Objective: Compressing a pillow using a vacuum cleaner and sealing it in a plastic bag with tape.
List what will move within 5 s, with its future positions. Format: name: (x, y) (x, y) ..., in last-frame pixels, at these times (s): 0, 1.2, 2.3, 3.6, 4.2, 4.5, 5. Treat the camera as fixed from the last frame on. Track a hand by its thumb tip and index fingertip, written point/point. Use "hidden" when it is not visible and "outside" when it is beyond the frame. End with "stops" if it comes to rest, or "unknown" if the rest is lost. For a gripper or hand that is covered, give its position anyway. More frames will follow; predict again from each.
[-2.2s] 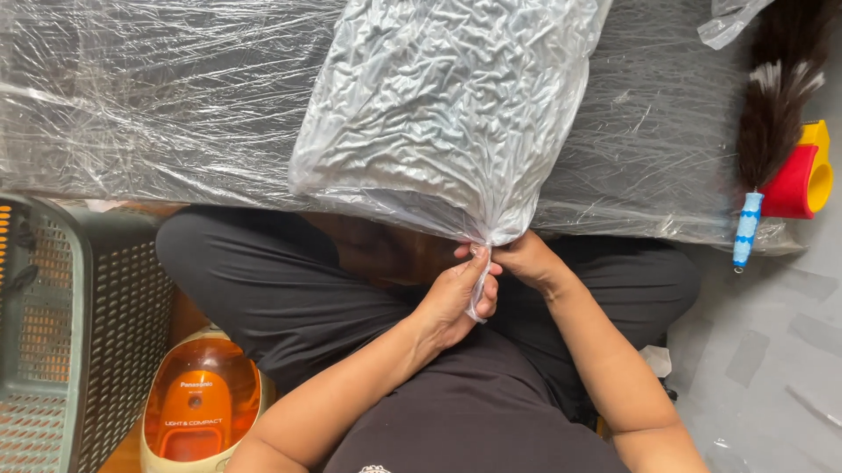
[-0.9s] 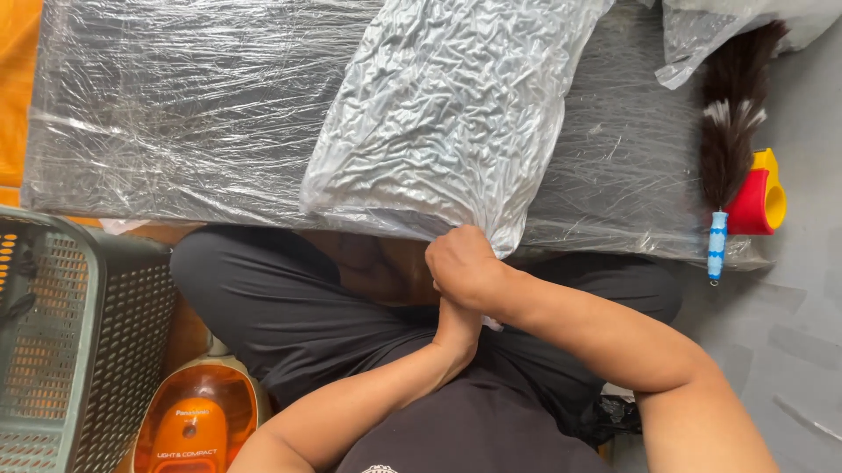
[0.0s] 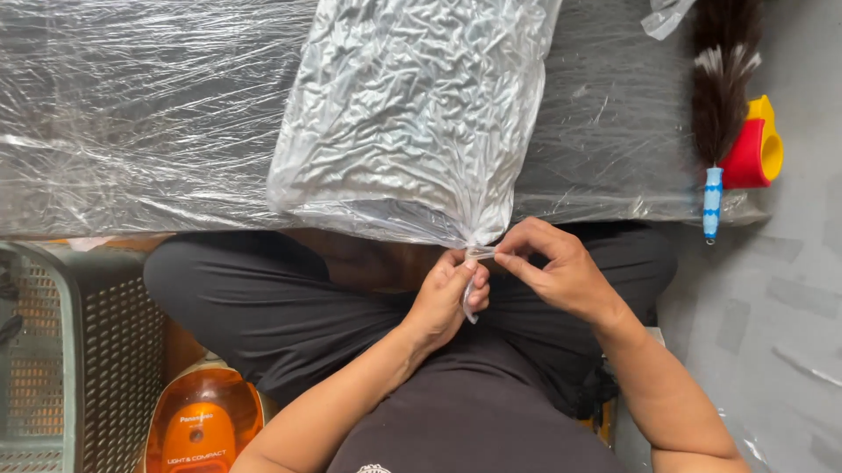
white pillow in clear plastic bag: (418, 95) (416, 102) (411, 101) (434, 34) (436, 17) (442, 19) (447, 17)
left hand: (472, 253)/(473, 250) (456, 248)/(462, 262) (457, 256)/(457, 258) (463, 249)/(474, 261) (463, 248)/(474, 259) (467, 250)/(476, 260) (480, 240)/(480, 253)
right hand: (497, 257)/(494, 253) (453, 233)/(430, 243) (415, 263)/(444, 239) (464, 250)/(449, 244) (480, 247)/(459, 241) (478, 241)/(466, 244) (494, 251)/(488, 231)

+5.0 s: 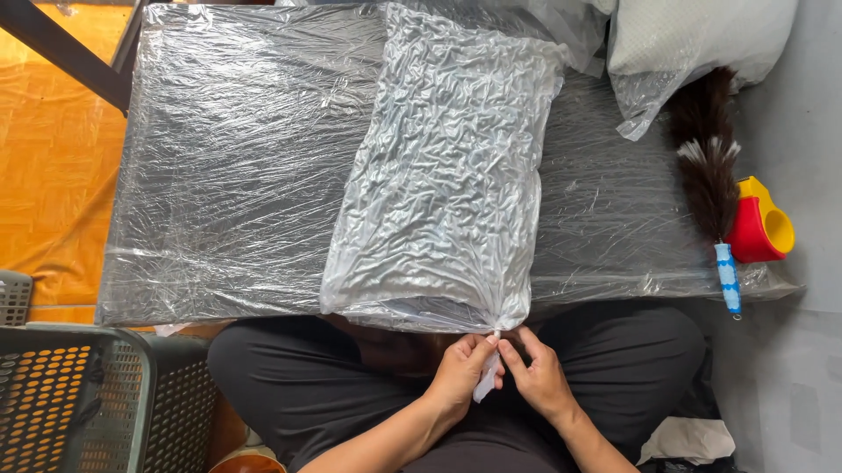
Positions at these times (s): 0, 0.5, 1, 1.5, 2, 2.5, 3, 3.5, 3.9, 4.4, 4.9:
white pillow in clear plastic bag: (447, 168) (454, 167) (447, 168) (451, 169) (454, 166) (451, 168) (452, 162) (469, 130) (470, 128) (455, 148) (454, 143)
left hand: (492, 338)/(494, 351) (495, 342)/(502, 355) (503, 356)/(499, 352) (506, 361)/(504, 356) (493, 353)/(503, 355) (382, 340)/(373, 317) (359, 301)/(365, 289) (408, 223)/(422, 179) (414, 221)/(415, 184) (421, 226)/(411, 216) (436, 225)/(431, 170)
right hand: (506, 347)/(500, 330) (507, 365)/(505, 342) (505, 358)/(508, 349) (511, 350)/(514, 343) (531, 337)/(527, 323) (514, 324)/(498, 297) (522, 302)/(507, 274) (555, 240)/(592, 204) (497, 242)/(519, 195) (507, 221)/(506, 206) (501, 198)/(499, 205)

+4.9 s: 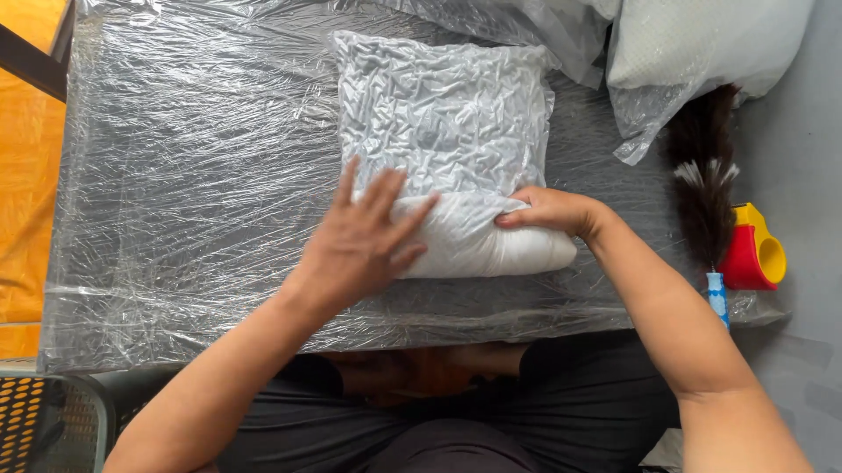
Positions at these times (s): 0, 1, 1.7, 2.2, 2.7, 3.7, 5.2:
white pillow in clear plastic bag: (450, 168) (453, 139) (453, 109) (463, 218) (465, 201) (470, 138) (483, 251)
left hand: (432, 266)/(425, 203) (452, 210)/(454, 165) (455, 164)/(440, 83) (457, 266)/(432, 202) (476, 186)/(436, 190) (484, 62)/(436, 90) (463, 337)/(454, 227)
right hand: (499, 224)/(496, 228) (502, 215)/(503, 141) (500, 141)/(497, 116) (514, 238)/(500, 212) (486, 240)/(489, 162) (485, 94)/(481, 79) (489, 345)/(514, 253)

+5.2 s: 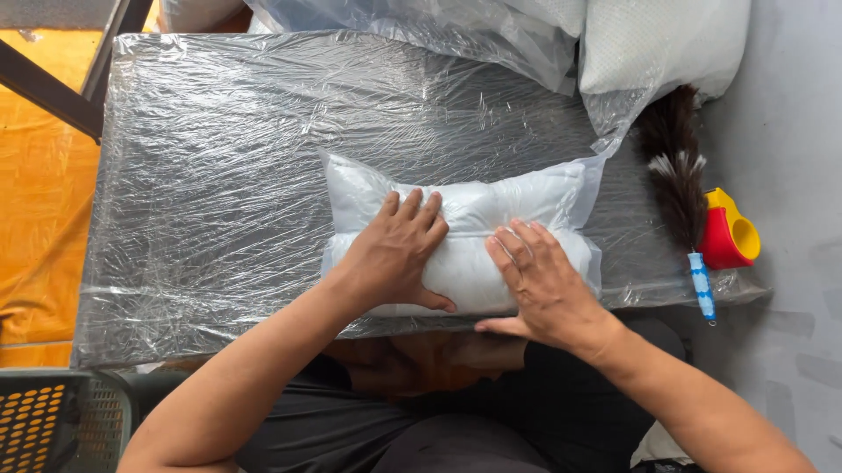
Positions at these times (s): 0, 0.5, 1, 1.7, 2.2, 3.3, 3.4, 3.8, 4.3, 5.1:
white pillow in clear plastic bag: (463, 239) (465, 248) (469, 203) (473, 216) (481, 210) (479, 213) (483, 219) (472, 224) (460, 224) (461, 230)
red and yellow tape dispenser: (729, 233) (729, 233) (729, 233) (729, 233) (750, 229) (781, 227) (743, 220) (551, 190) (528, 204) (506, 226)
left hand: (449, 319)/(437, 220) (453, 306)/(443, 218) (463, 264)/(475, 181) (476, 266)/(483, 226) (454, 252)/(489, 228) (457, 253)/(491, 230) (458, 253)/(492, 230) (463, 259)/(490, 233) (458, 255)/(485, 231) (454, 245)/(475, 220)
right hand: (474, 328)/(490, 238) (512, 316)/(520, 196) (508, 257)/(519, 185) (522, 279)/(557, 206) (742, 246)/(764, 233) outside/(827, 230) (839, 220)/(786, 214) (594, 168)/(577, 175) (541, 172)/(548, 193) (494, 224)/(522, 208)

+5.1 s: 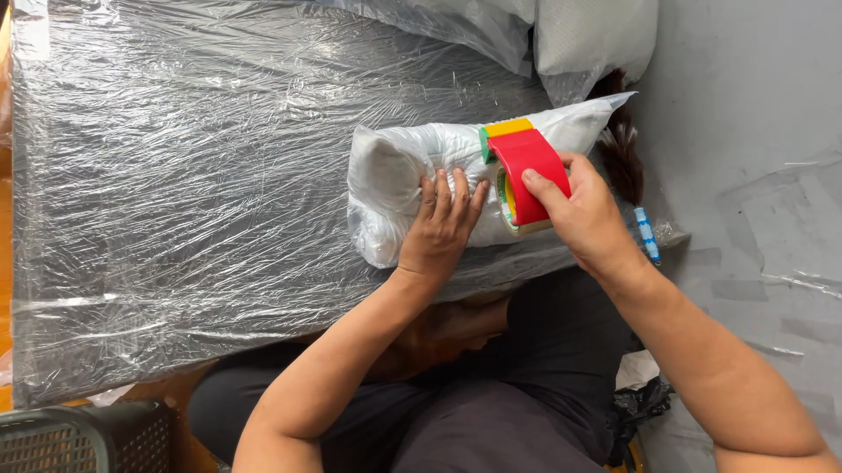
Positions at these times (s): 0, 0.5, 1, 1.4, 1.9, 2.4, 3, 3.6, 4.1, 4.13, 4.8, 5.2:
white pillow in clear plastic bag: (471, 187) (465, 178) (465, 165) (470, 165) (479, 218) (482, 228) (482, 232) (481, 238) (482, 232) (483, 231) (488, 226) (502, 233)
red and yellow tape dispenser: (526, 175) (531, 254) (508, 307) (503, 299) (514, 349) (513, 361) (511, 354) (506, 356) (538, 378) (543, 375) (591, 368) (563, 349)
left hand: (463, 203)/(486, 175) (453, 195)/(473, 166) (457, 218)/(456, 135) (460, 226)/(465, 149) (465, 243)/(479, 209) (498, 314)/(486, 232) (489, 292)/(487, 241) (486, 297)/(489, 245) (485, 297)/(485, 229) (486, 296)/(485, 228) (493, 295)/(493, 215) (548, 239)/(527, 178)
right hand: (520, 172)/(535, 158) (533, 266)/(542, 236) (509, 332)/(517, 294) (503, 326)/(511, 292) (517, 381)/(519, 343) (514, 384)/(513, 348) (513, 372)/(509, 345) (506, 360)/(500, 345) (541, 378)/(529, 354) (548, 378)/(536, 353) (600, 370)/(574, 338) (555, 329)/(536, 315)

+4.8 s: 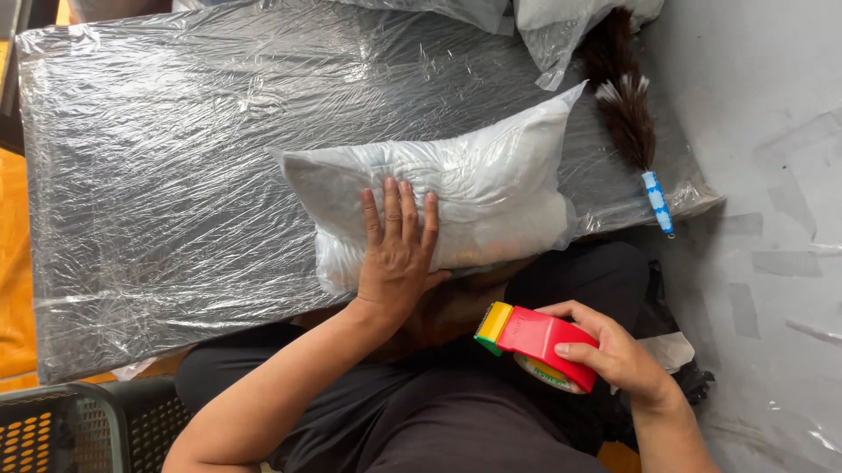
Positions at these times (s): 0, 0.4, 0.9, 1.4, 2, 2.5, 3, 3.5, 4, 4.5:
white pillow in clear plastic bag: (434, 204) (440, 210) (432, 205) (421, 194) (431, 189) (422, 191) (414, 192) stops
red and yellow tape dispenser: (542, 347) (520, 327) (510, 309) (497, 286) (532, 322) (672, 298) (622, 196) (575, 166) (570, 171) (571, 191)
left hand: (452, 274)/(430, 192) (487, 212)/(465, 149) (523, 223)/(497, 142) (517, 182)/(540, 100) (514, 200)/(569, 166) (529, 216)/(554, 174) (526, 225)/(548, 191) (527, 227)/(546, 198) (517, 233)/(539, 205) (519, 224)/(538, 199)
right hand: (561, 349)/(537, 316) (520, 307)/(506, 293) (505, 293)/(496, 279) (495, 266)/(488, 263) (538, 307)/(518, 291) (734, 326)/(708, 253) (677, 197)/(658, 150) (615, 135)/(603, 115) (601, 137)/(598, 124) (604, 181)/(604, 154)

